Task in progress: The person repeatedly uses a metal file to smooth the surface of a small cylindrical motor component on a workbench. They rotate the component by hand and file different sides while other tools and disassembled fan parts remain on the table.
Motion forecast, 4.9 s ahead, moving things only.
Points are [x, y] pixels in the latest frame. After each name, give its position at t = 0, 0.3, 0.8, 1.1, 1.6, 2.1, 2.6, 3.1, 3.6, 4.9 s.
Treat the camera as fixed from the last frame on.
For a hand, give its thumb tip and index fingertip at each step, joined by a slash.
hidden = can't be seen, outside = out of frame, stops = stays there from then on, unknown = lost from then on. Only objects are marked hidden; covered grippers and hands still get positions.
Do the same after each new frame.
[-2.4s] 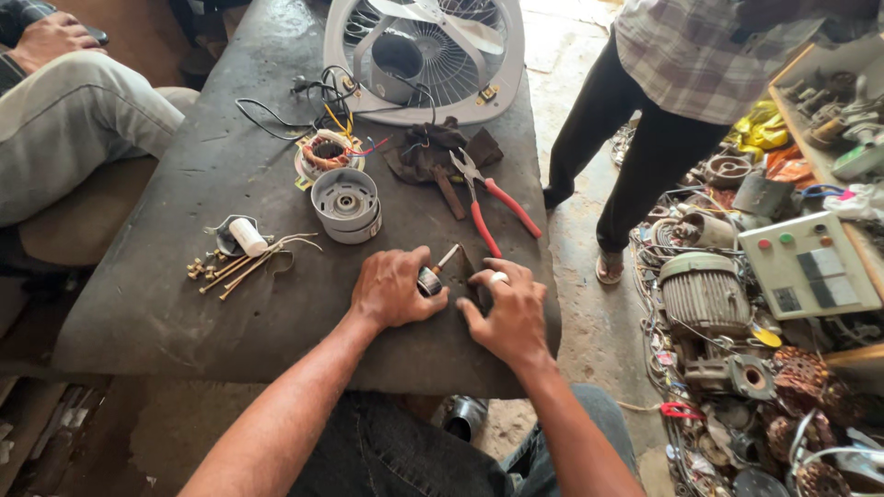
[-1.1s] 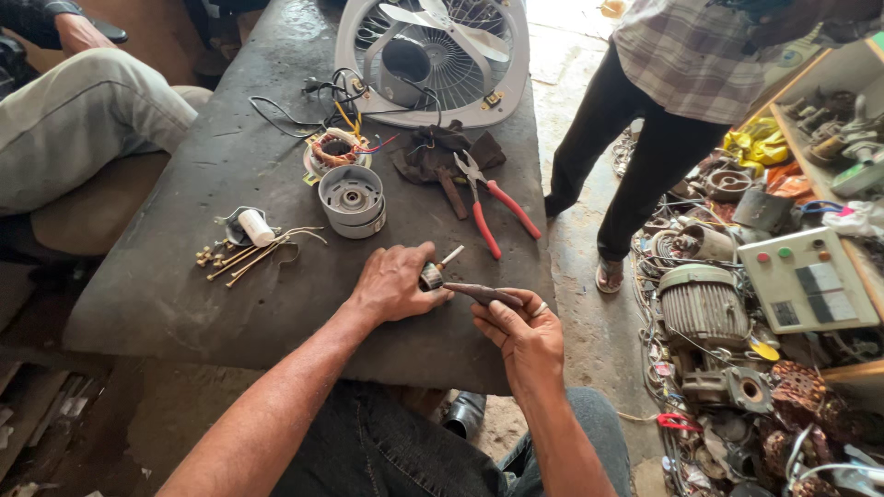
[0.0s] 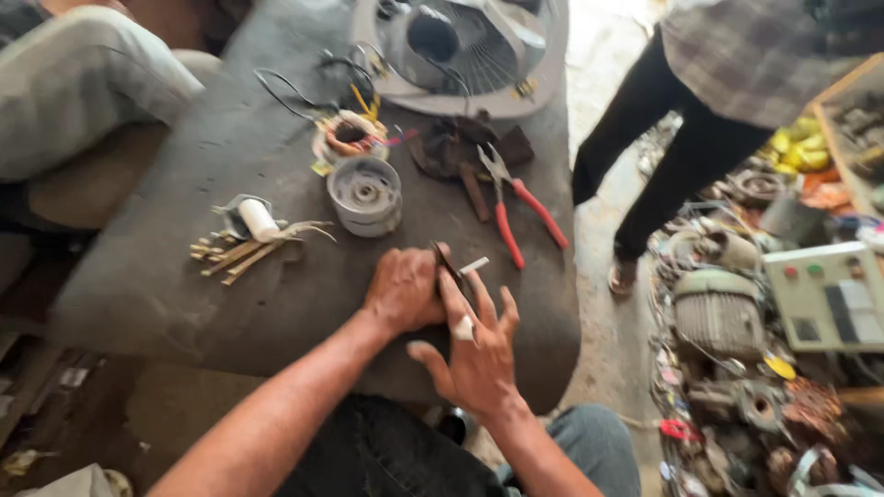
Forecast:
dark tapered metal file: [453, 273] [447, 261] [447, 262] [442, 256] [448, 263] [450, 278] [454, 283] [461, 279] [456, 272] [442, 260]

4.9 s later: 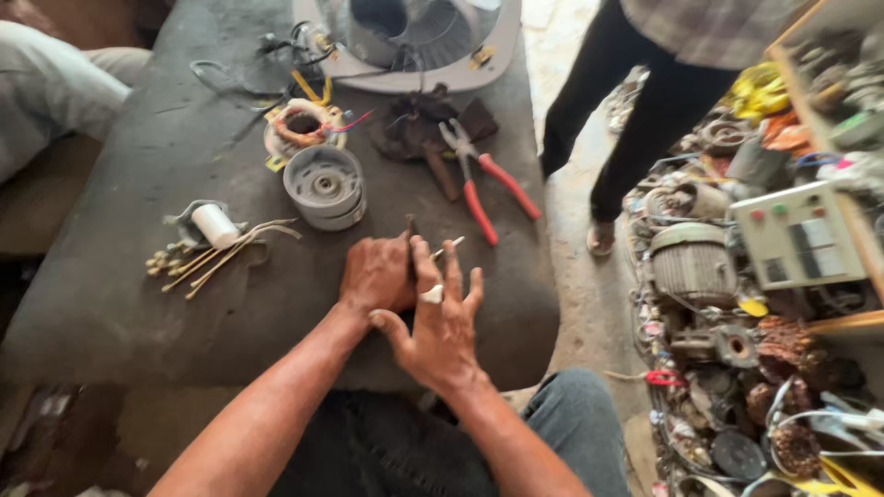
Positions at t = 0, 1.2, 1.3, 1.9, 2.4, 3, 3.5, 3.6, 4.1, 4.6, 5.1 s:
dark tapered metal file: [413, 246] [430, 262] [434, 269] [418, 254] [432, 276] [418, 254] [432, 277] [414, 243] [430, 274] [433, 275] [417, 241]

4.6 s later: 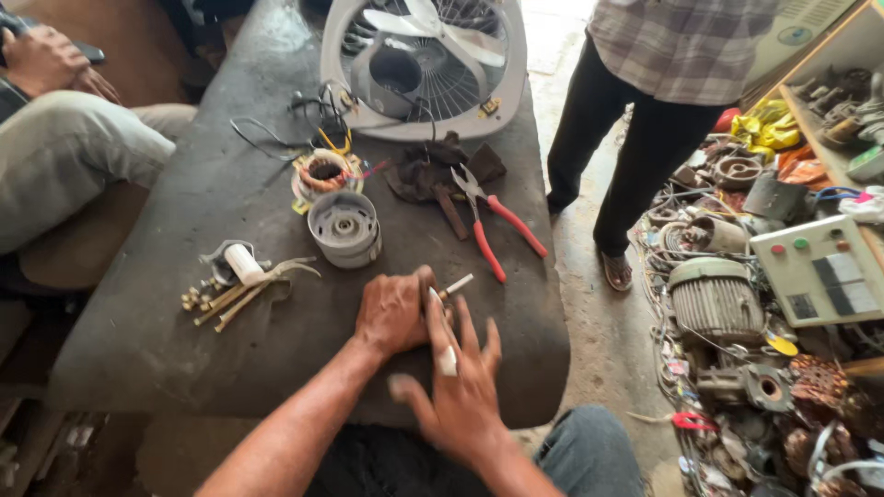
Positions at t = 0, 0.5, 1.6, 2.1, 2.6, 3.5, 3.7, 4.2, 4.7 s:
dark tapered metal file: [441, 311] [426, 279] [426, 289] [441, 317] [427, 285] [425, 293] [428, 285] [436, 306] [440, 323]

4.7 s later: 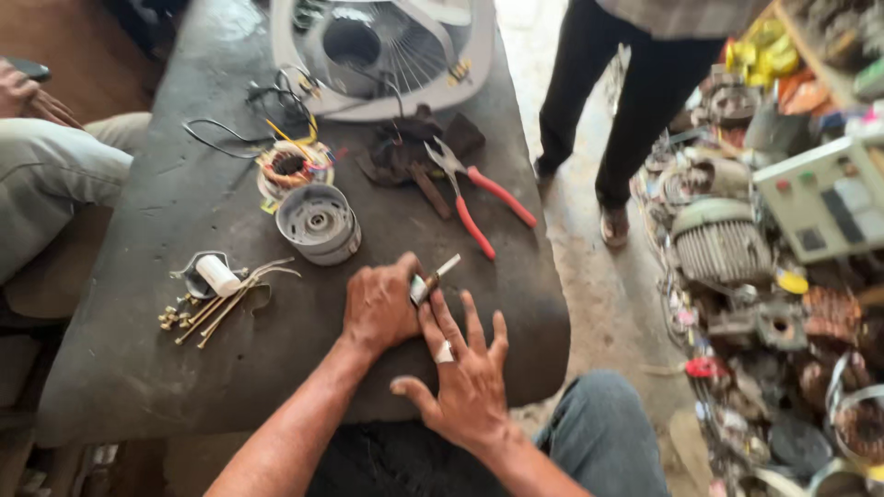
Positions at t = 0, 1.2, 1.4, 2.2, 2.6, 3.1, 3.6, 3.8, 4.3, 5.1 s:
dark tapered metal file: [431, 309] [426, 284] [428, 291] [418, 271] [425, 284] [421, 271] [472, 292] [473, 291] [419, 279] [411, 258]
left hand: [432, 293]/[417, 278] [429, 286]/[419, 266] [428, 293]/[415, 275] [419, 297]/[409, 278] [421, 292]/[412, 255] [427, 295]/[412, 265] [440, 286]/[410, 268] [442, 288]/[409, 267] [427, 289]/[409, 272] [416, 288]/[400, 258]
right hand: [386, 365]/[419, 287] [385, 353]/[416, 279] [387, 356]/[420, 282] [394, 345]/[413, 282] [394, 341]/[416, 276] [410, 330]/[427, 283] [480, 296]/[479, 283] [480, 291]/[481, 289] [421, 282]/[432, 275] [410, 275]/[430, 225]

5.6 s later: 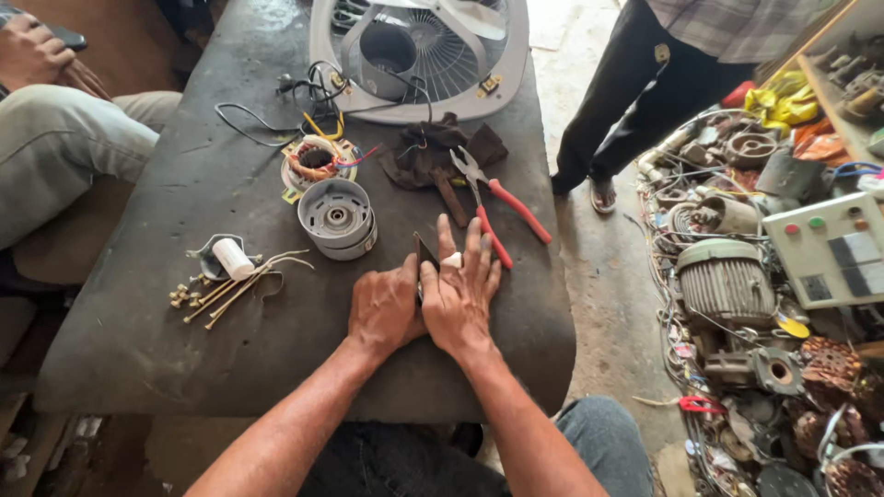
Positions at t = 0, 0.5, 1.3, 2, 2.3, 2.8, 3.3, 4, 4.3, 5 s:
dark tapered metal file: [427, 260] [428, 261] [431, 269] [429, 269] [427, 278] [430, 285] [429, 268] [435, 274] [434, 259] [439, 265]
left hand: [437, 301]/[417, 272] [436, 305]/[416, 252] [434, 296]/[419, 261] [433, 299]/[416, 263] [427, 292]/[413, 249] [428, 292]/[417, 270] [428, 287]/[414, 253] [433, 289]/[419, 260] [436, 287]/[422, 257] [438, 292]/[421, 271]
right hand: [427, 278]/[448, 230] [429, 275]/[449, 228] [429, 280]/[432, 246] [423, 278]/[449, 229] [422, 286]/[445, 233] [424, 292]/[449, 238] [421, 279]/[456, 230] stops

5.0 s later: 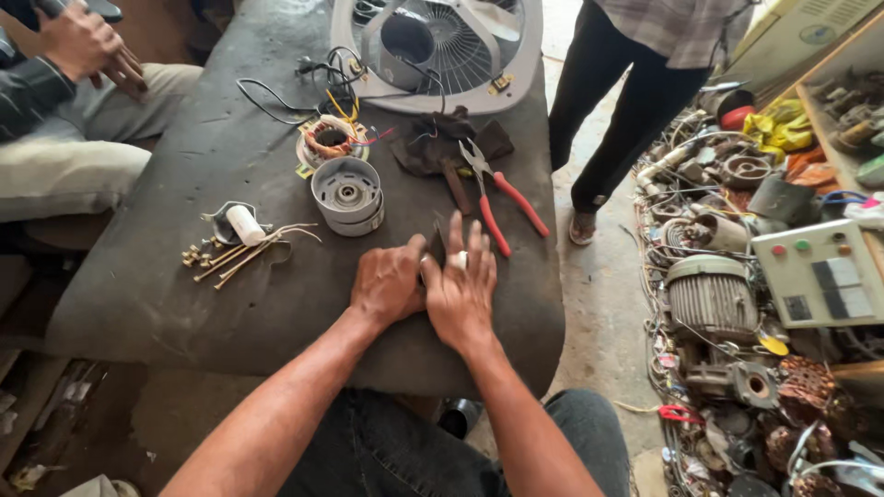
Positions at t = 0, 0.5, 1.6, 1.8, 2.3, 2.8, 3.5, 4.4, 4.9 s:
dark tapered metal file: [438, 248] [434, 243] [432, 243] [442, 270] [440, 262] [427, 253] [422, 249] [422, 248] [420, 241]
right hand: [424, 262]/[460, 216] [429, 273]/[422, 236] [428, 256]/[440, 216] [438, 273]/[447, 252] [440, 269]/[444, 268] [430, 256]/[434, 260] stops

